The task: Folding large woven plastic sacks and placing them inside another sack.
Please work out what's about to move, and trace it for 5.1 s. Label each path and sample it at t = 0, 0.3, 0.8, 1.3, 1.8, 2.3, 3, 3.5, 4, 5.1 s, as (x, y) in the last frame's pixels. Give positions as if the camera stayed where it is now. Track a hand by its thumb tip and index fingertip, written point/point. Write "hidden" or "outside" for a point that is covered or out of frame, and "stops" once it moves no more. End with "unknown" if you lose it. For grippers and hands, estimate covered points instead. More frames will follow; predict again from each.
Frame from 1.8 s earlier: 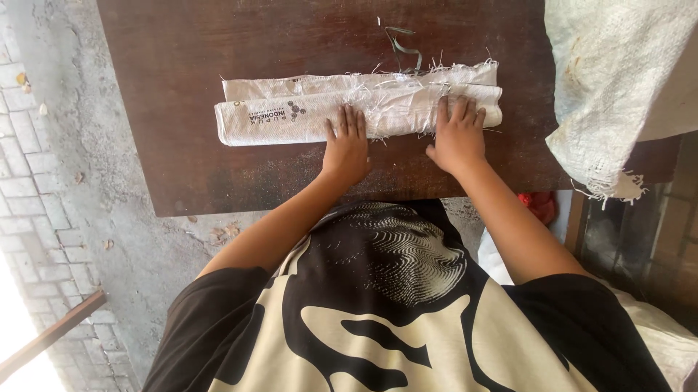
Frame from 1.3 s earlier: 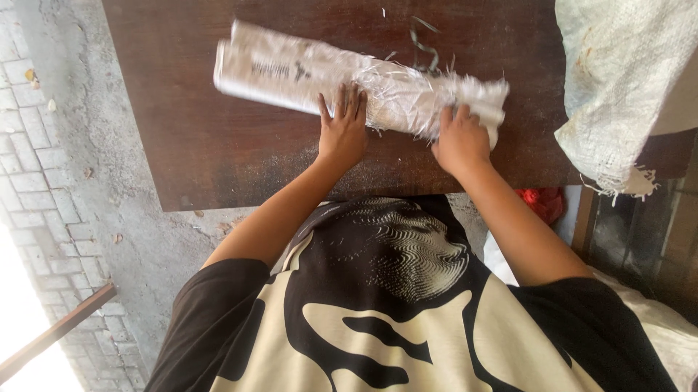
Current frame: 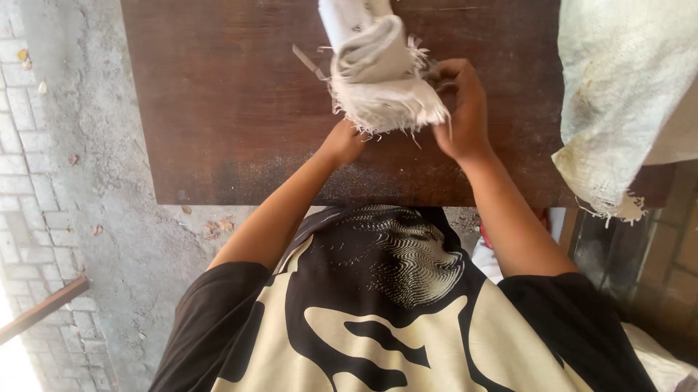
white printed woven sack with frayed edge: (376, 71) (391, 83) (402, 93) (407, 93) (398, 106) (403, 106) (400, 108) (395, 108) (393, 115) (395, 88)
left hand: (368, 128)/(374, 116) (371, 130)/(376, 125) (381, 145)/(371, 140) (379, 144)/(369, 147) (380, 156)/(373, 165) (376, 186)/(363, 138) (357, 181)/(371, 138) (363, 182)/(378, 149) (366, 174)/(372, 142) (382, 99)/(369, 96)
right hand: (420, 97)/(429, 80) (374, 103)/(420, 53) (412, 72)/(408, 75) (452, 79)/(461, 44) (367, 103)/(381, 55) (368, 100)/(378, 52) (369, 99)/(379, 60) (424, 116)/(404, 89) (409, 164)/(405, 123) (399, 90)/(412, 119)

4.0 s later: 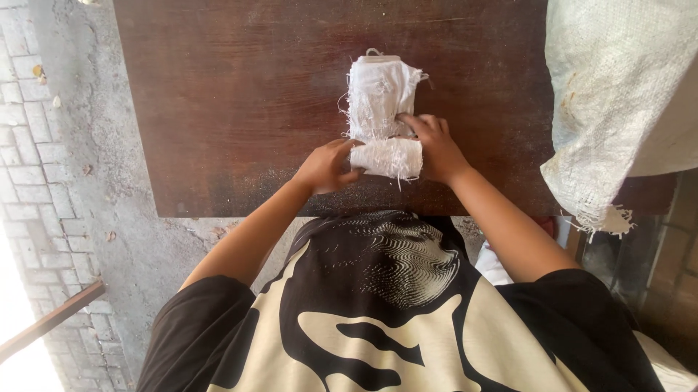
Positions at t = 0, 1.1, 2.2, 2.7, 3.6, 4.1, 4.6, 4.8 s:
white printed woven sack with frayed edge: (384, 118) (385, 91) (384, 91) (380, 85) (386, 133) (391, 116) (388, 117) (390, 108)
left hand: (359, 177)/(364, 145) (372, 103)/(360, 100) (372, 99)/(356, 105) (367, 95)/(350, 103) (374, 146)/(360, 117) (368, 138)/(378, 125) (360, 144)/(368, 123) (363, 125)/(340, 105)
right hand: (402, 166)/(396, 125) (389, 93)/(404, 121) (381, 138)/(381, 62) (380, 93)/(377, 58) (386, 161)/(395, 114) (397, 137)/(382, 119) (392, 159)/(383, 126) (382, 169)/(385, 123)

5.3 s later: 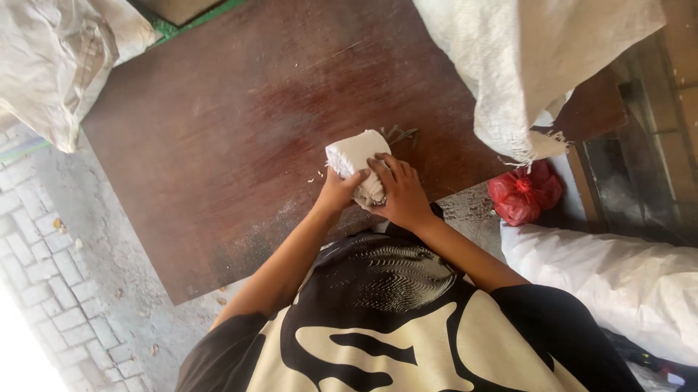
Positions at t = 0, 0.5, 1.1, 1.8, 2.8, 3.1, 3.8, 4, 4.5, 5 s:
white printed woven sack with frayed edge: (360, 163) (555, 48) (542, 109) (586, 69) (554, 52) (560, 40) hidden hidden hidden hidden
large stuffed woven sack with rust stains: (529, 49) (529, 49) outside outside outside outside outside outside outside (560, 12)
left hand: (365, 171)/(356, 159) (524, 158)/(515, 85) (485, 136)/(483, 105) (627, 30)/outside outside (627, 21)/outside (643, 32)/(653, 1) (638, 29)/outside (562, 95)/(591, 48) (519, 146)/(542, 114)
right hand: (366, 208)/(370, 161) (514, 117)/(585, 88) (559, 115)/(556, 104) (582, 97)/(599, 67) (537, 80)/(577, 37) (536, 34)/(567, 2) (463, 45)/(463, 36) (460, 57)/(460, 49) (487, 111)/(491, 103) (591, 150)/(588, 148)

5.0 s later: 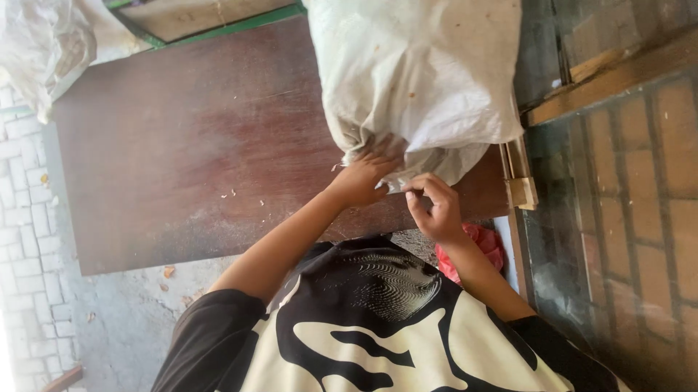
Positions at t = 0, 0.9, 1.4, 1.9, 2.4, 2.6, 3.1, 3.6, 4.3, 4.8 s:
large stuffed woven sack with rust stains: (417, 74) outside stops
plain beige woven sack: (44, 46) (44, 46) (44, 46) outside (125, 43) (150, 54) (250, 53) (196, 84) (148, 112) (232, 105)
left hand: (383, 180)/(405, 157) (223, 147)/(231, 134) (144, 70)/(135, 58) (103, 51)/(91, 39) (233, 128)/(231, 95) (234, 130)/(238, 110) (171, 116)/(161, 104) (194, 122)/(186, 128) (115, 142)/(118, 135) (101, 162)/(95, 158)
right hand: (409, 192)/(408, 190) (284, 198)/(282, 168) (281, 199)/(284, 163) (282, 192)/(285, 158) (266, 149)/(285, 128) (296, 144)/(308, 124) (365, 130)/(391, 108) (323, 190)/(318, 162) (337, 145)/(356, 119) (389, 131)/(398, 128)

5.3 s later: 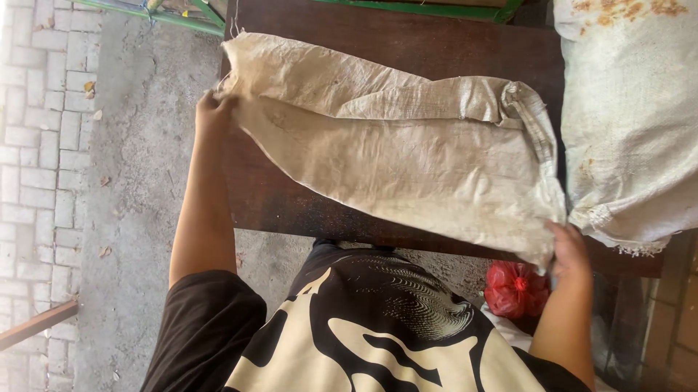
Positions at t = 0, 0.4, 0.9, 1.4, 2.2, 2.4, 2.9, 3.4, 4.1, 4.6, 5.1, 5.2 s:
plain beige woven sack: (393, 142) (392, 137) (410, 150) (362, 105) (384, 116) (400, 117) (377, 145) (377, 131) (383, 118) (376, 122) (374, 122) (368, 122)
left hand: (232, 97)/(230, 96) (170, 40)/(171, 48) (255, 112)/(254, 113) outside (203, 115)/(201, 113) (193, 119)/(198, 111) (210, 182)/(190, 157) (278, 182)/(251, 172) (311, 191)/(275, 176) (309, 195)/(273, 178) (428, 202)/(446, 176) (433, 207)/(445, 173)
right hand: (542, 224)/(542, 221) (615, 221)/(594, 206) (618, 196)/(594, 192) (621, 182)/(619, 173) (555, 203)/(557, 205) (582, 199)/(580, 197) (531, 217)/(546, 208) (499, 107)/(512, 92) (542, 70)/(557, 68) (468, 106)/(485, 72) (495, 200)/(519, 179) (498, 209)/(512, 201)

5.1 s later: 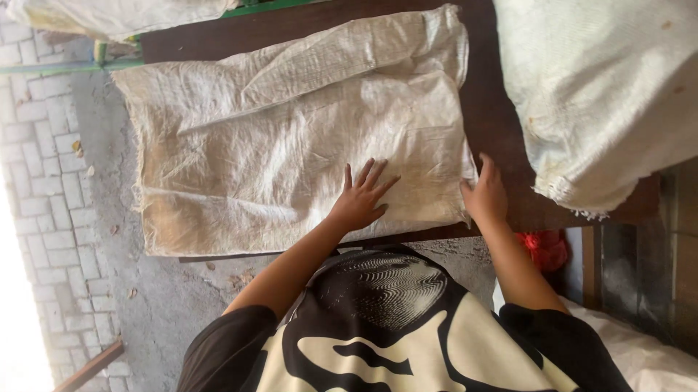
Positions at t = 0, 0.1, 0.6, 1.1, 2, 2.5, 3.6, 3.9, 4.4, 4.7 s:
plain beige woven sack: (303, 142) (299, 142) (287, 144) (284, 151) (288, 125) (308, 120) (311, 130) stops
left hand: (386, 204)/(397, 174) (394, 207)/(398, 168) (417, 192)/(414, 172) (383, 194)/(373, 168) (356, 202)/(344, 165) (276, 230)/(282, 207) (260, 227)/(255, 230) (269, 238)/(244, 226) (296, 254)/(281, 221) (286, 250)/(279, 220)
right hand: (461, 181)/(482, 152) (467, 189)/(482, 175) (438, 200)/(446, 191) (384, 231)/(382, 216) (453, 160)/(455, 134) (424, 212)/(416, 193) (418, 137)/(441, 133) (423, 139)/(442, 135) (419, 133)/(434, 127) (420, 185)/(403, 152)

